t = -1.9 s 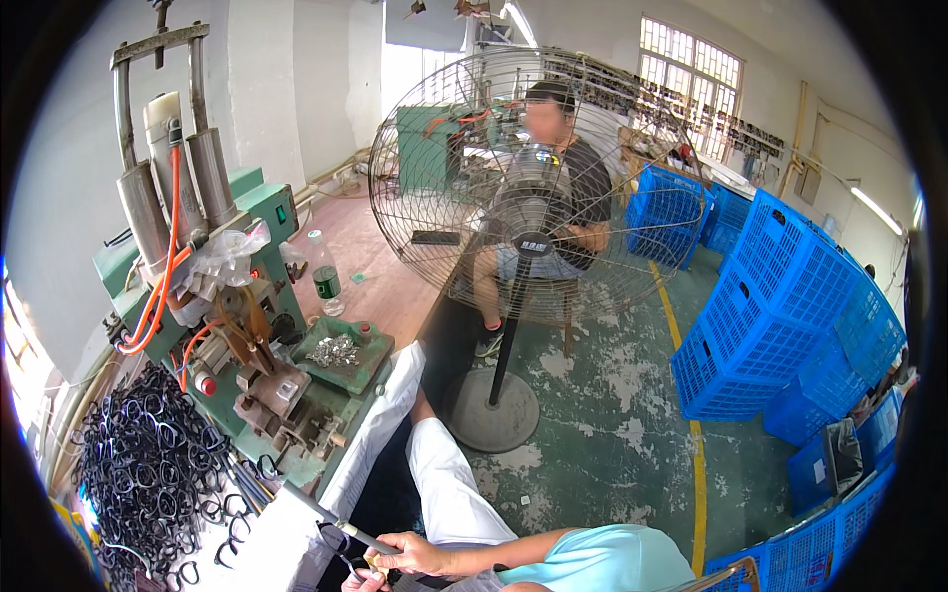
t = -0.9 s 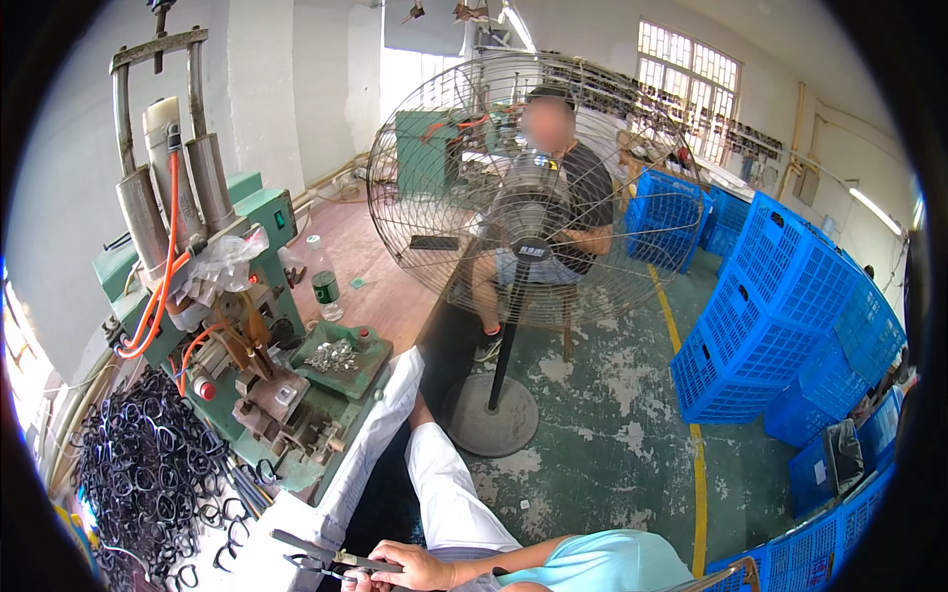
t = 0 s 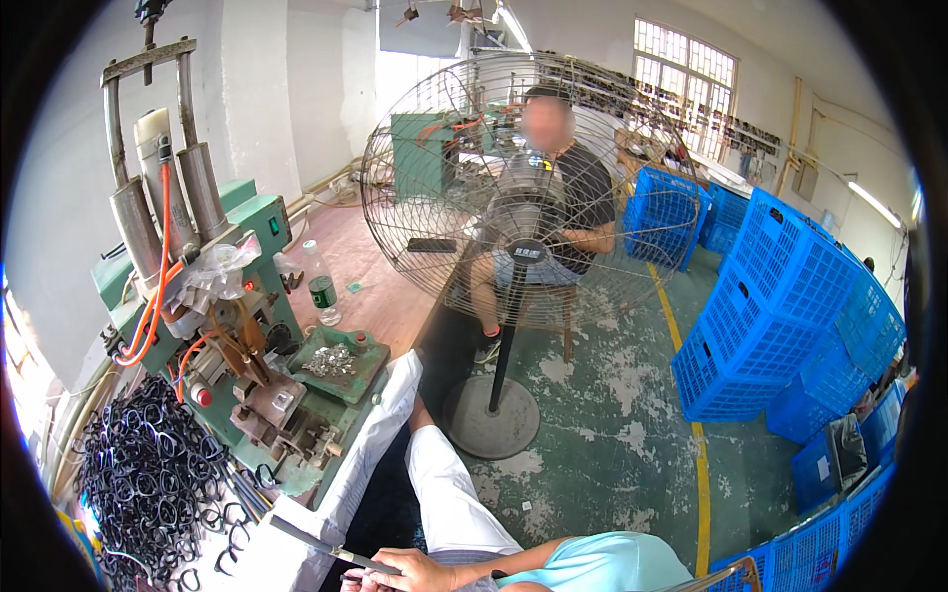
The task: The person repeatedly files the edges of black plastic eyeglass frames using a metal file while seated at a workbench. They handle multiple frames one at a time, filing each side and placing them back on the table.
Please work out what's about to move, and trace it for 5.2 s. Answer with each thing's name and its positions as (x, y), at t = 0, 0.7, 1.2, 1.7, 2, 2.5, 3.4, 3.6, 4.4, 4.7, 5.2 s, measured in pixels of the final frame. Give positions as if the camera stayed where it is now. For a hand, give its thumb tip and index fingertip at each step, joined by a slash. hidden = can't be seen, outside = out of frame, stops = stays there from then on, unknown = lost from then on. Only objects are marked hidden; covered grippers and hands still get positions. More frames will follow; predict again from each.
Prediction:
metal file with taped handle: (336, 551) (334, 562) (342, 561) (347, 529) (393, 381) (318, 335) (276, 372) (275, 370) (297, 373) (379, 436) (341, 517)
black plastic eyeglass frame: hidden (340, 582) (335, 579) (331, 579) (363, 586) outside hidden hidden hidden hidden (320, 570)
left hand: (370, 565)/(372, 565) (366, 566)/(371, 568) (365, 568)/(370, 571) (369, 570)/(374, 573) (375, 585)/(383, 591) outside (341, 566)/(351, 571) (341, 565)/(349, 568) (337, 569)/(344, 571) (323, 577)/(329, 577) (296, 591)/(307, 584)
right hand: (368, 569)/(368, 563) (377, 580)/(382, 568) (381, 581)/(390, 571) (375, 564)/(381, 568) (389, 432)/(394, 440) (302, 361)/(304, 369) (280, 387)/(283, 383) (279, 386)/(283, 382) (321, 394)/(318, 382) (383, 467)/(377, 464) (361, 554)/(351, 542)

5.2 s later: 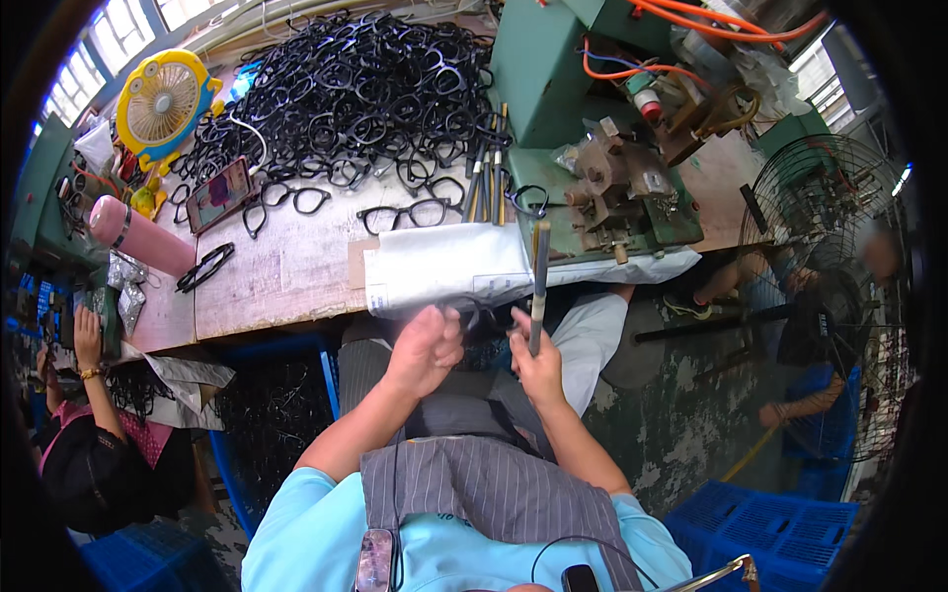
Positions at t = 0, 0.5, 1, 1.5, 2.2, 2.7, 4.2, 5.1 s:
metal file with taped handle: (539, 293) (550, 247) (455, 272) (497, 328) (501, 337) (491, 346) (470, 315) (470, 307)
black plastic eyeglass frame: (481, 317) (473, 302) (431, 310) (426, 301) (446, 291) (448, 294) (449, 291) (442, 292)
left hand: (431, 309)/(449, 314) (416, 318)/(427, 307) (427, 316)/(436, 327) (424, 301)/(434, 304) (443, 298)/(445, 300) (445, 296)/(437, 292) (445, 296)/(434, 294) (437, 296)/(430, 298)
right hand: (515, 336)/(515, 317) (514, 290)/(516, 292) (477, 304)/(485, 276) (515, 378)/(520, 341) (533, 373)/(518, 356) (516, 394)/(510, 357) (498, 362)/(492, 322) (494, 368)/(493, 326)

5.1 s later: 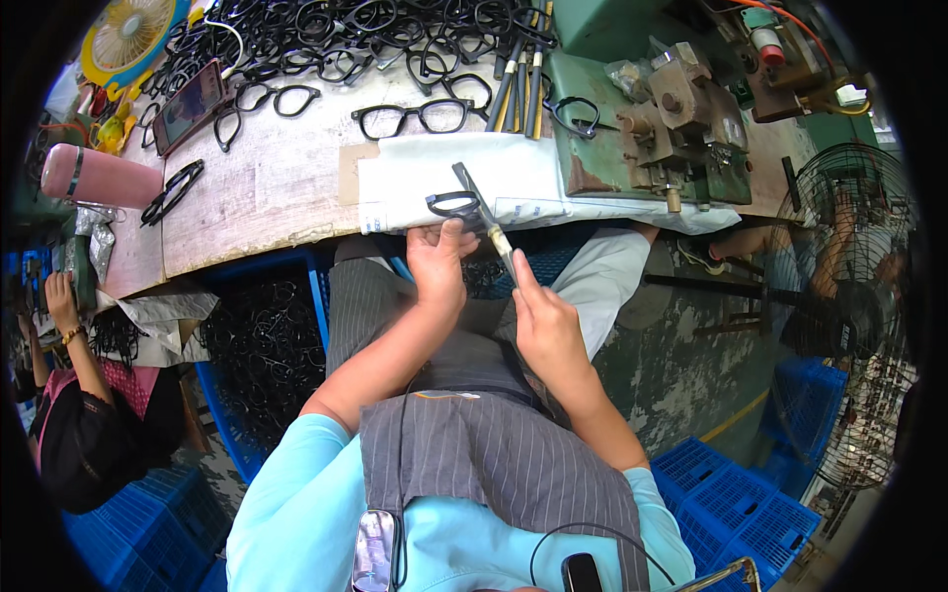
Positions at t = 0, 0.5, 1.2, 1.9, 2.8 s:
metal file with taped handle: (495, 232) (488, 244) (466, 233) (481, 266) (476, 238)
right hand: (517, 310)/(521, 260) (519, 319)/(514, 270) (504, 315)/(498, 266) (508, 325)/(501, 278) (518, 321)/(501, 269)

